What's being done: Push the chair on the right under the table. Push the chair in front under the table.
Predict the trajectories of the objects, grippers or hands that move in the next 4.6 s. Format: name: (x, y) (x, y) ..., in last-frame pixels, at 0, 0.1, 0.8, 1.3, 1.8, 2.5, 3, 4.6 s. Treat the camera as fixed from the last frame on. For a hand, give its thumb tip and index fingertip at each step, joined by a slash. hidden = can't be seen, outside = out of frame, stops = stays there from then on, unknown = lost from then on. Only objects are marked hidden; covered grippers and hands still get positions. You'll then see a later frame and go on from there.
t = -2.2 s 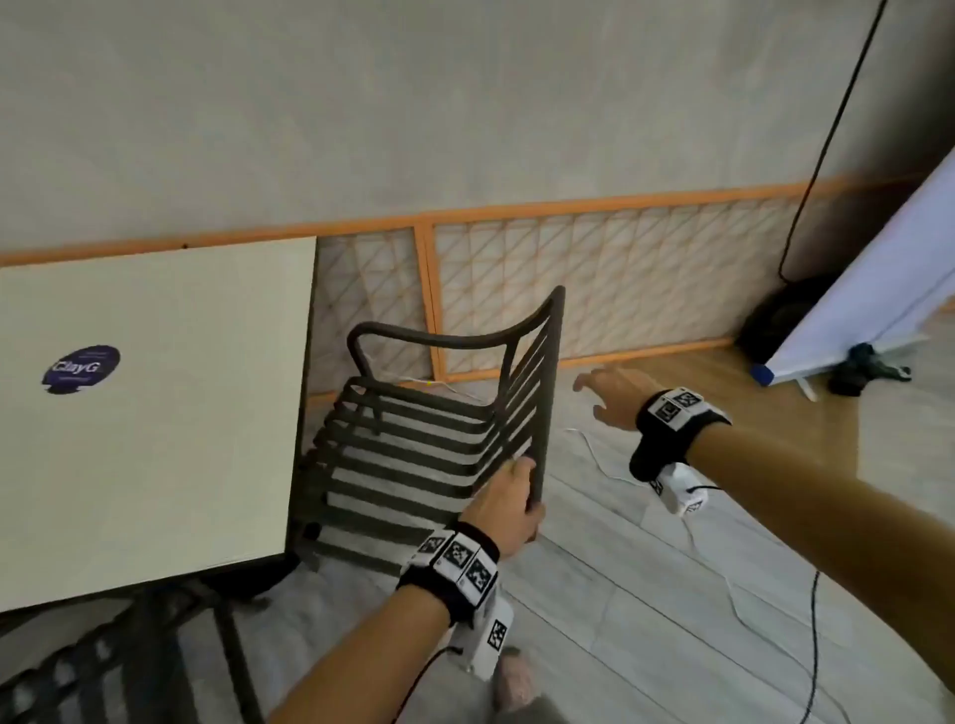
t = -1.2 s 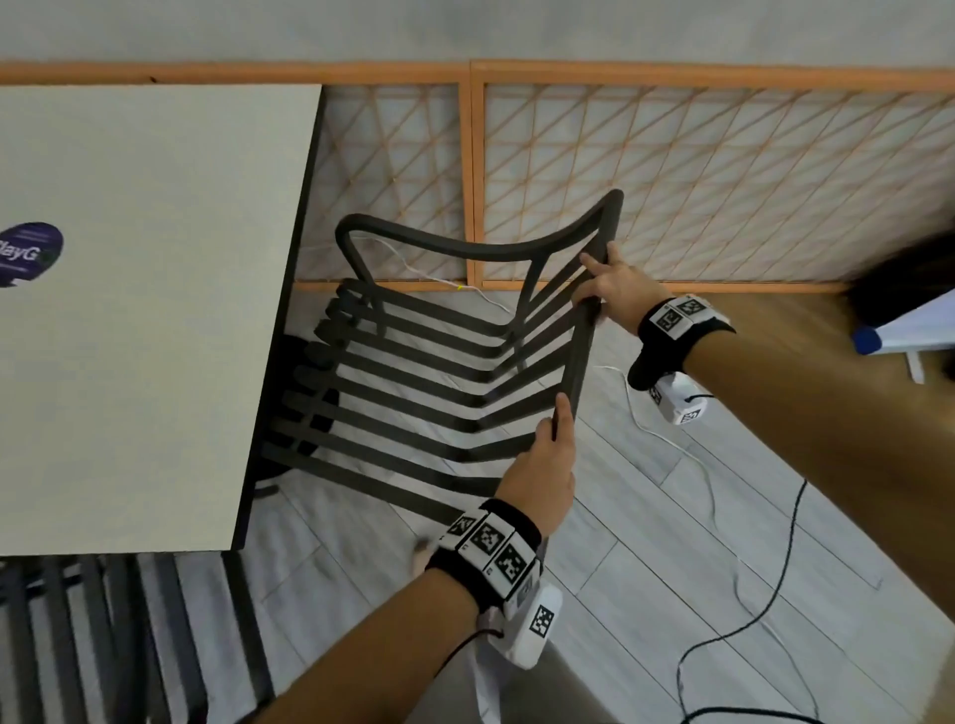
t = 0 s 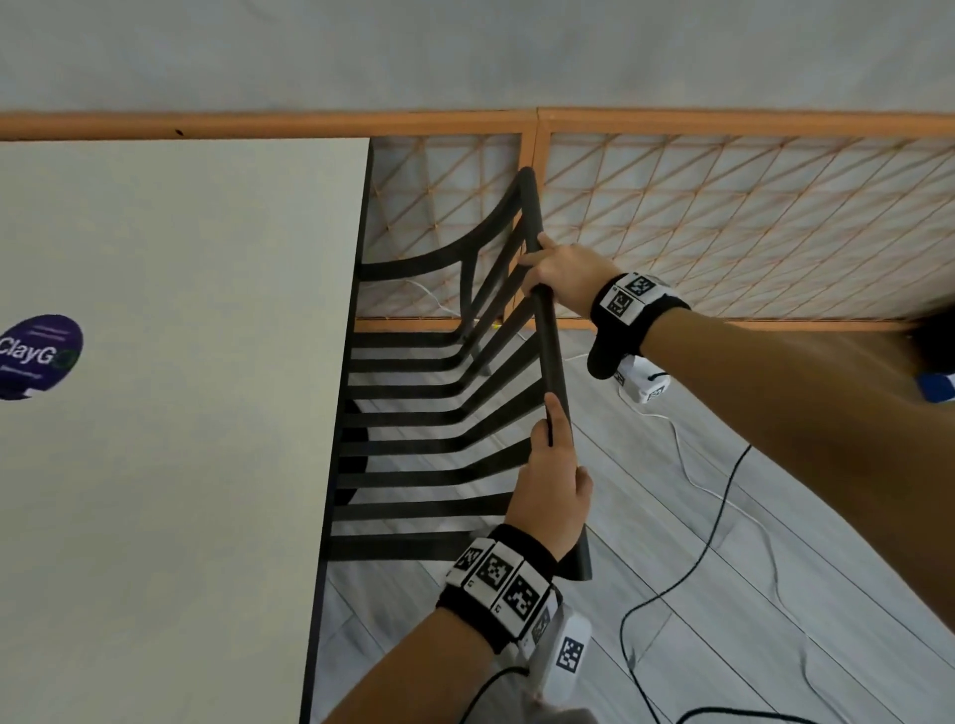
dark slatted armchair: (455, 381) (456, 380) (473, 422) stops
left hand: (584, 457)/(547, 385) (586, 458)/(547, 385) (465, 650)/(435, 566) outside outside outside outside outside
right hand: (548, 294)/(534, 294) (551, 299)/(531, 297) (531, 398)/(498, 396) outside outside outside outside outside

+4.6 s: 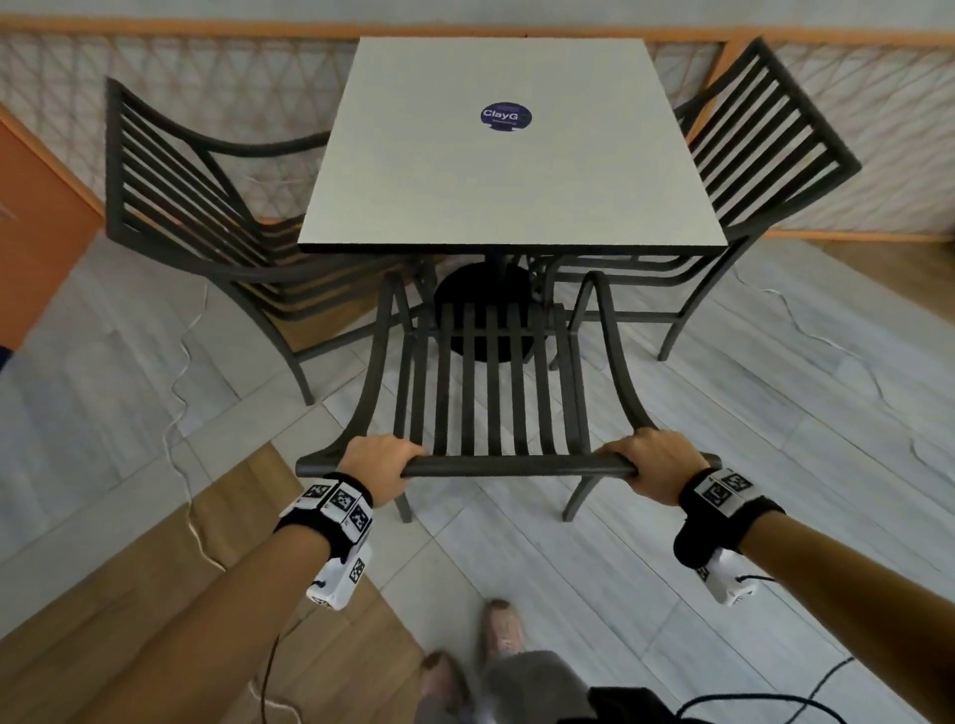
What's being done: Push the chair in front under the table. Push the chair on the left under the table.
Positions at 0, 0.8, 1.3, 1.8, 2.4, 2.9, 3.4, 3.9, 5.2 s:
dark slatted armchair: (495, 403) (476, 412) stops
dark slatted armchair: (254, 239) (254, 239) hidden hidden (260, 216) (250, 198) (274, 174) (299, 161) (290, 165)
left hand: (409, 462)/(434, 452) (128, 619)/(157, 585) unknown
right hand: (619, 461)/(595, 456) (268, 371)/(267, 351) unknown

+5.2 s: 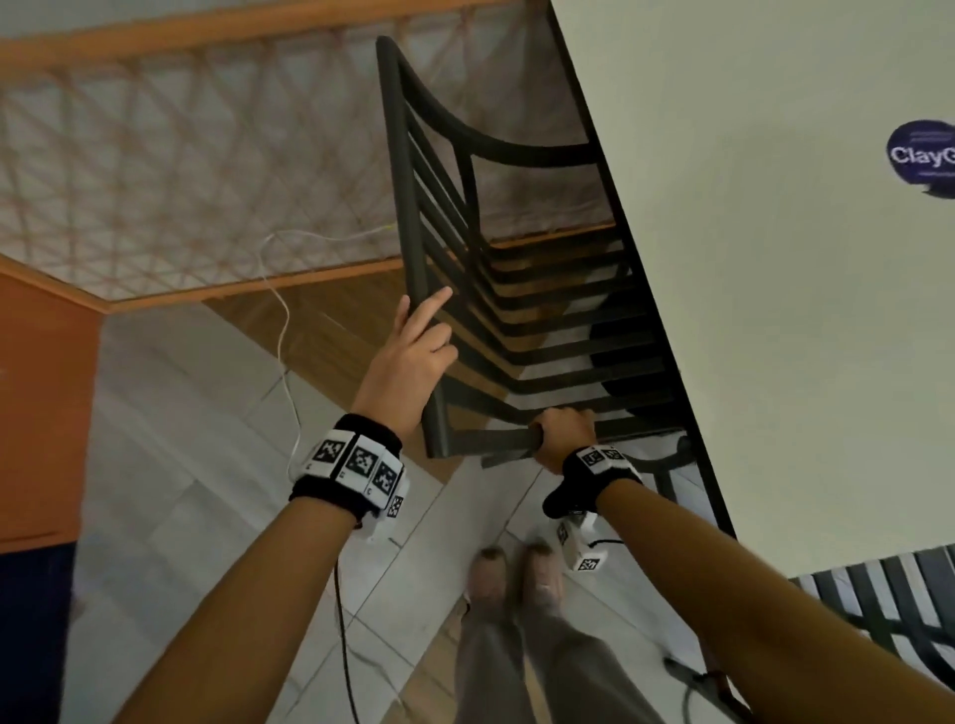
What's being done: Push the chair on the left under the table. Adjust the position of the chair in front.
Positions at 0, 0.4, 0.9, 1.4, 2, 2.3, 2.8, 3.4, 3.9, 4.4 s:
dark slatted armchair: (880, 612) (880, 612) (880, 612) (880, 612) outside (916, 679) (884, 682) (880, 684) (898, 690) (827, 588)
dark slatted armchair: (507, 299) (503, 300) (507, 313) (541, 363) stops
left hand: (437, 365)/(449, 371) (445, 367)/(451, 374) (412, 380)/(446, 332) (535, 640)/(530, 581) (850, 700)/(823, 684) (830, 669)/(786, 656) (828, 694)/(779, 640) (841, 711)/(794, 652) outside/(850, 721) outside
right hand: (541, 442)/(539, 450) (533, 442)/(541, 448) (558, 506)/(559, 459) (901, 680)/(878, 665) outside outside outside outside outside outside

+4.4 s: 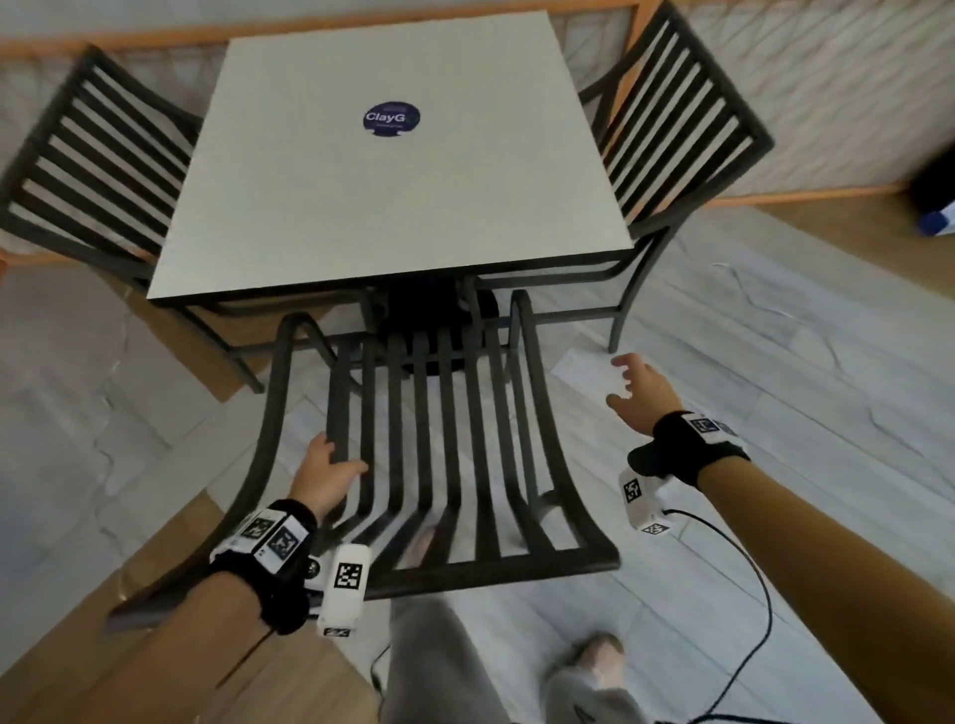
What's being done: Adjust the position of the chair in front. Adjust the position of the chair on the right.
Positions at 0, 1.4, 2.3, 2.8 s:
dark slatted armchair: (649, 172) (680, 105) (661, 115) (669, 116)
left hand: (361, 465)/(326, 436) (663, 201)/(663, 188) (682, 225)/(677, 216) (694, 222)/(682, 215)
right hand: (607, 396)/(615, 365) (757, 121)/(756, 97) (741, 128)/(748, 77) (748, 126)/(757, 75)

